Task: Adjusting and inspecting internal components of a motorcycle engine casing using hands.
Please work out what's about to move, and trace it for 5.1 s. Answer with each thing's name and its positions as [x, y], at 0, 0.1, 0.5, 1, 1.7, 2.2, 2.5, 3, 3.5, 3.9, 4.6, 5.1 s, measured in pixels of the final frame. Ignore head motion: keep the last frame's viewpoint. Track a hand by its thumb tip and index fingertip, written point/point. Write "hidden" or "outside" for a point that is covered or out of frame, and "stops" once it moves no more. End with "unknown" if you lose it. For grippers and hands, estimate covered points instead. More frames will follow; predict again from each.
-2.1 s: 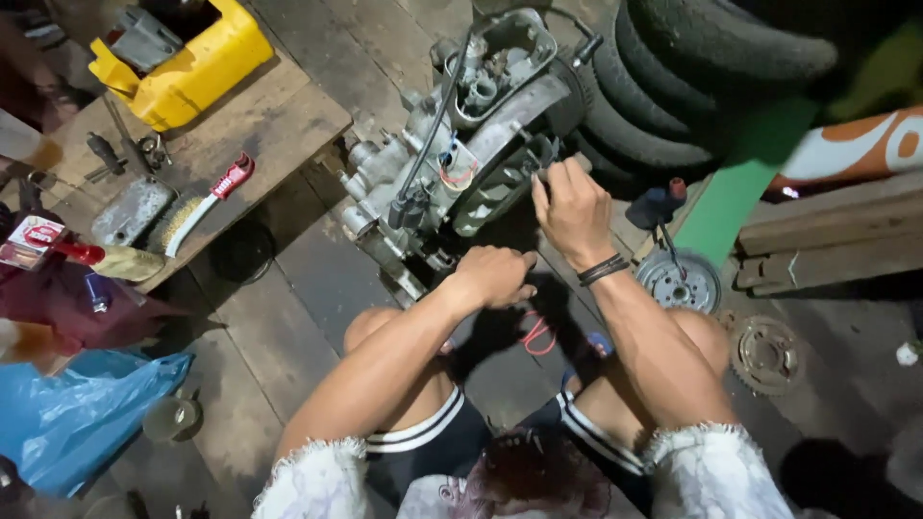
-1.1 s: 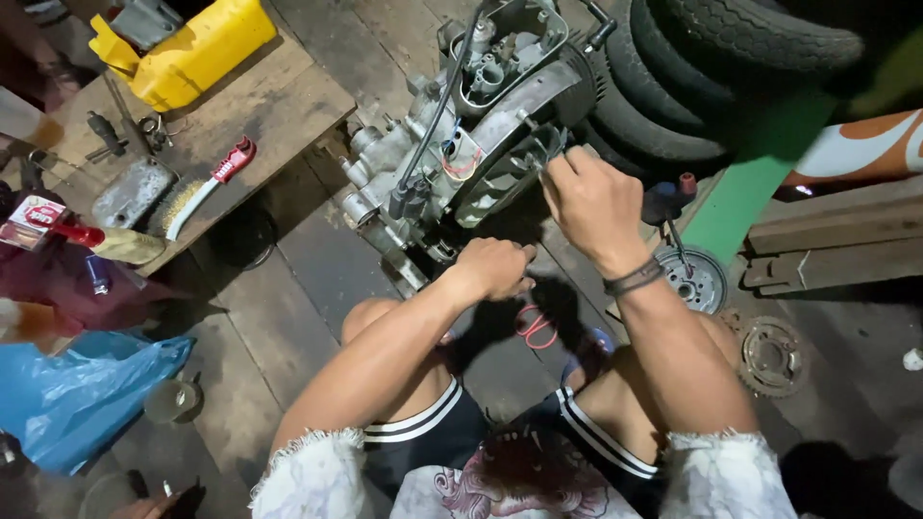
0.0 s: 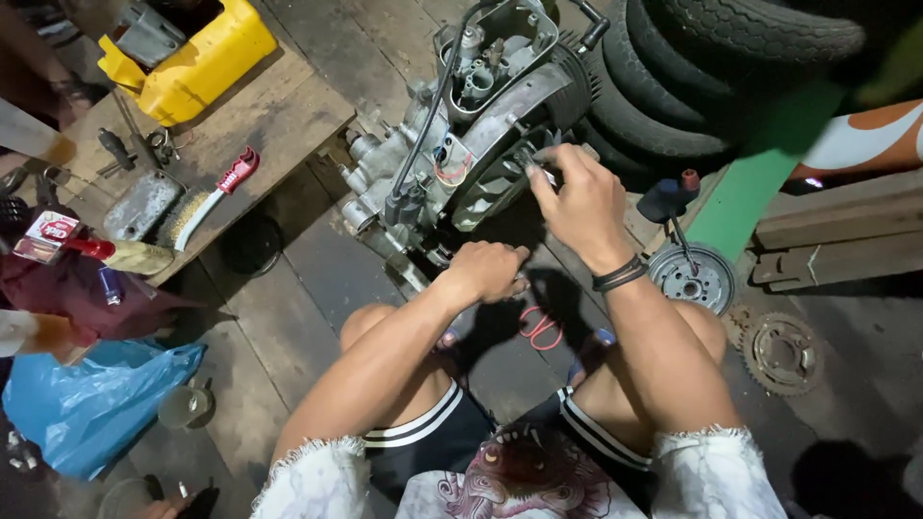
left hand: [518, 285]/[518, 256] [519, 285]/[520, 255] [519, 287]/[521, 256] [519, 287]/[520, 258] [524, 260]/[520, 234] [522, 262]/[519, 234] [523, 258]/[521, 229] [523, 261]/[520, 232] [521, 259]/[516, 231] [522, 263]/[517, 232] [520, 266]/[513, 239] [513, 265]/[510, 236]
right hand: [535, 175]/[542, 164] [528, 175]/[537, 168] [539, 163]/[552, 168] [533, 167]/[543, 167] [528, 175]/[537, 169] [524, 173]/[536, 172] [542, 165]/[547, 163] [539, 162]/[551, 161] [528, 166]/[539, 164] [541, 156]/[545, 161] [539, 162]/[542, 166] [540, 177]/[546, 180]

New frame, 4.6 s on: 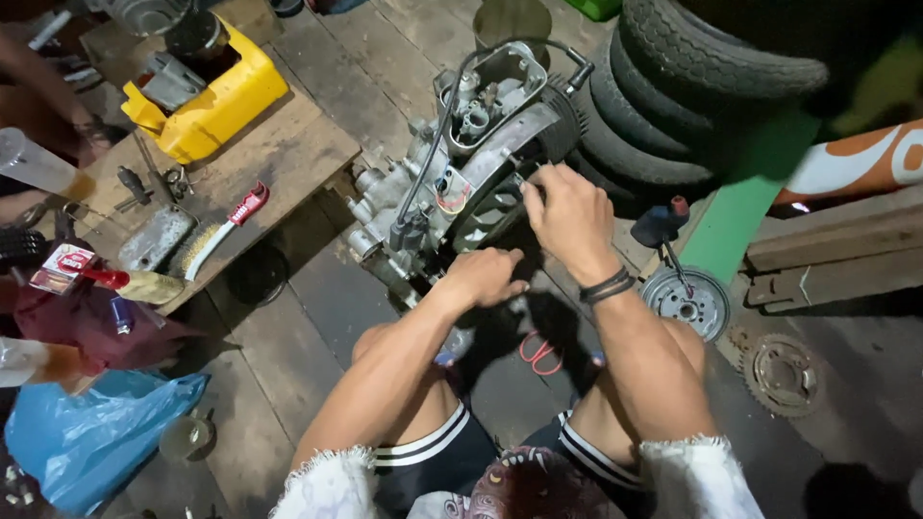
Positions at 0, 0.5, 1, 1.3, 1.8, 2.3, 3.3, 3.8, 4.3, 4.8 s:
small thin metal hand tool: [521, 182] [527, 196] [532, 197] [535, 189] [533, 199] [516, 188] [535, 197] [531, 195] [522, 185] [499, 195]
left hand: [519, 287]/[512, 261] [512, 286]/[509, 258] [514, 284]/[511, 256] [516, 296]/[515, 267] [517, 301]/[517, 274] [520, 303]/[521, 275] [514, 300]/[516, 272] [515, 300]/[517, 272] [512, 300]/[515, 271] [480, 302]/[478, 274]
right hand: [533, 187]/[536, 190] [535, 201]/[541, 203] [547, 202]/[560, 211] [539, 200]/[560, 207] [547, 204]/[555, 210] [522, 196]/[535, 204] [551, 204]/[560, 218] [542, 209]/[552, 216] [529, 197]/[540, 200] [515, 212]/[515, 195]

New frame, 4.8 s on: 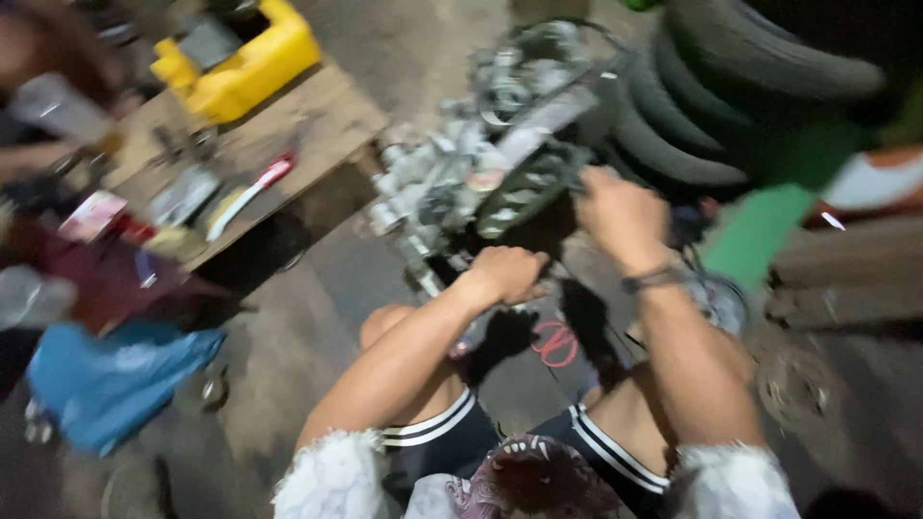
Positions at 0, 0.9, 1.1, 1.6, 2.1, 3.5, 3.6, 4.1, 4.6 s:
small thin metal hand tool: [575, 185] hidden hidden hidden hidden [663, 219] [643, 201] [631, 205] [645, 211]
left hand: [536, 291]/[537, 263] [438, 278]/[425, 257] [427, 277]/[416, 262] [428, 277]/[413, 272] [440, 277]/[432, 260] [607, 282]/[606, 265] [607, 287]/[606, 267] [604, 286]/[603, 266] [597, 301]/[597, 277]
right hand: [590, 205]/[592, 187] [684, 119]/[683, 141] [683, 122]/[679, 139] [652, 135]/[662, 124] [660, 140]/[658, 127] [674, 234]/[682, 227] [652, 218]/[660, 210] [640, 212]/[645, 212] [652, 229]/[662, 230]

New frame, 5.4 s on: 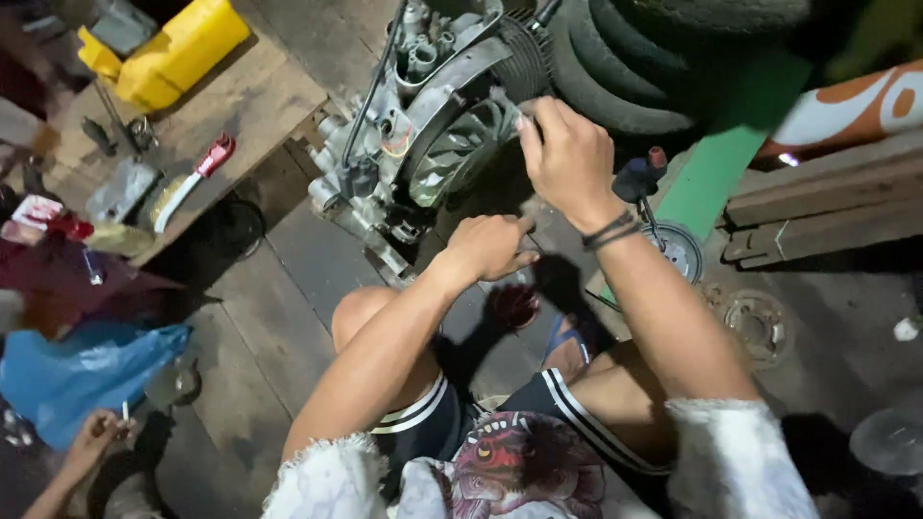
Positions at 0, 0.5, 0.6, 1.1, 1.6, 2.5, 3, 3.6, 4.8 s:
small thin metal hand tool: [515, 114] [518, 144] [540, 192] [545, 172] [528, 158] [509, 149] [489, 151] [511, 147] [488, 217]
left hand: [526, 255]/[522, 230] [484, 247]/[484, 220] [486, 247]/[487, 218] [486, 247]/[490, 218] [506, 252]/[508, 223] [493, 254]/[491, 225] [489, 255]/[491, 228] [489, 257]/[493, 230] [483, 261]/[472, 243]
right hand: [526, 117]/[527, 113] [524, 163]/[535, 163] [556, 202]/[565, 212] [563, 165]/[568, 167] [537, 165]/[557, 177] [515, 162]/[532, 159] [499, 160]/[519, 166] [525, 157]/[526, 155] [484, 215]/[488, 210]

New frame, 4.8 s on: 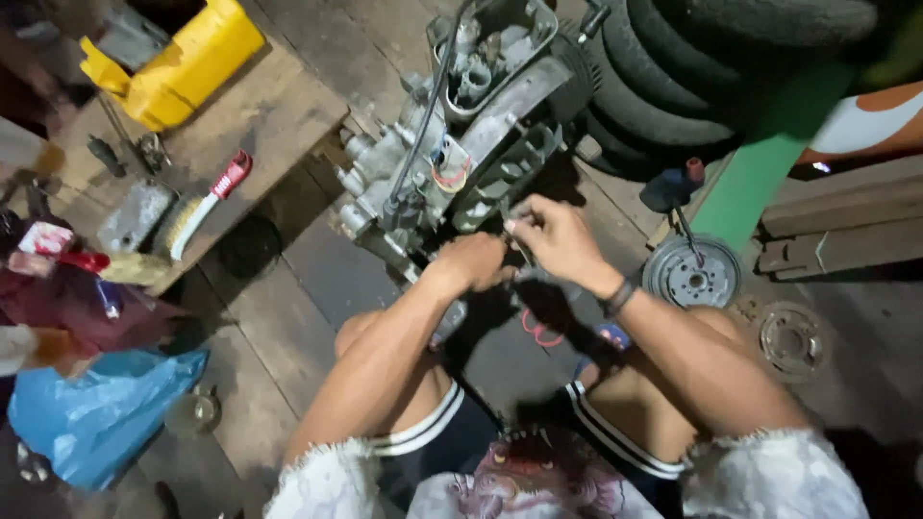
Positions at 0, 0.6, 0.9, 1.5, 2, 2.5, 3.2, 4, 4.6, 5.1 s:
small thin metal hand tool: [516, 231] [526, 209] [516, 221] [518, 219] [520, 222] [522, 221] [519, 234] [541, 163] [527, 173] [524, 174]
left hand: [508, 274]/[495, 254] [510, 269]/[507, 241] [512, 269]/[507, 243] [511, 271]/[508, 242] [512, 270]/[508, 243] [511, 270]/[508, 238] [512, 268]/[499, 247] [517, 263]/[515, 232] [527, 259]/[526, 236] [525, 260]/[521, 232]
right hand: [513, 229]/[517, 224] [526, 193]/[532, 178] [517, 200]/[526, 188] [515, 196]/[525, 186] [511, 205]/[525, 193] [513, 207]/[526, 196] [513, 210]/[522, 199] [548, 175]/[548, 165] [534, 177]/[541, 171] [529, 182]/[548, 189]

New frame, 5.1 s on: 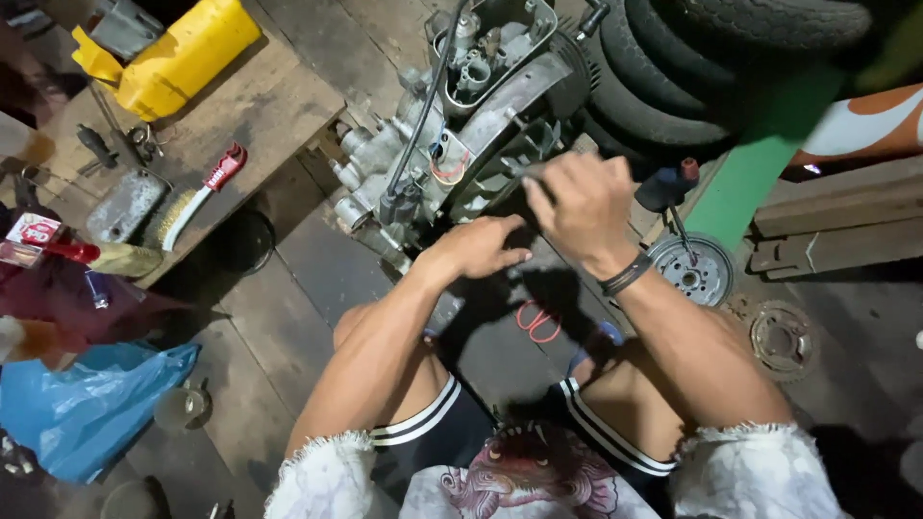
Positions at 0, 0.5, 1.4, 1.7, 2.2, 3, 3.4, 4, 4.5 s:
small thin metal hand tool: [521, 170] [517, 185] [515, 187] [523, 165] [519, 158] [522, 171] [521, 157] [510, 188] [523, 173]
right hand: [526, 178]/[544, 185] [516, 189]/[539, 196] [516, 190]/[533, 194] [528, 171]/[546, 178] [527, 166]/[548, 173] [524, 175]/[538, 178] [523, 159]/[539, 166] [513, 187]/[528, 188] [531, 187]/[542, 182]

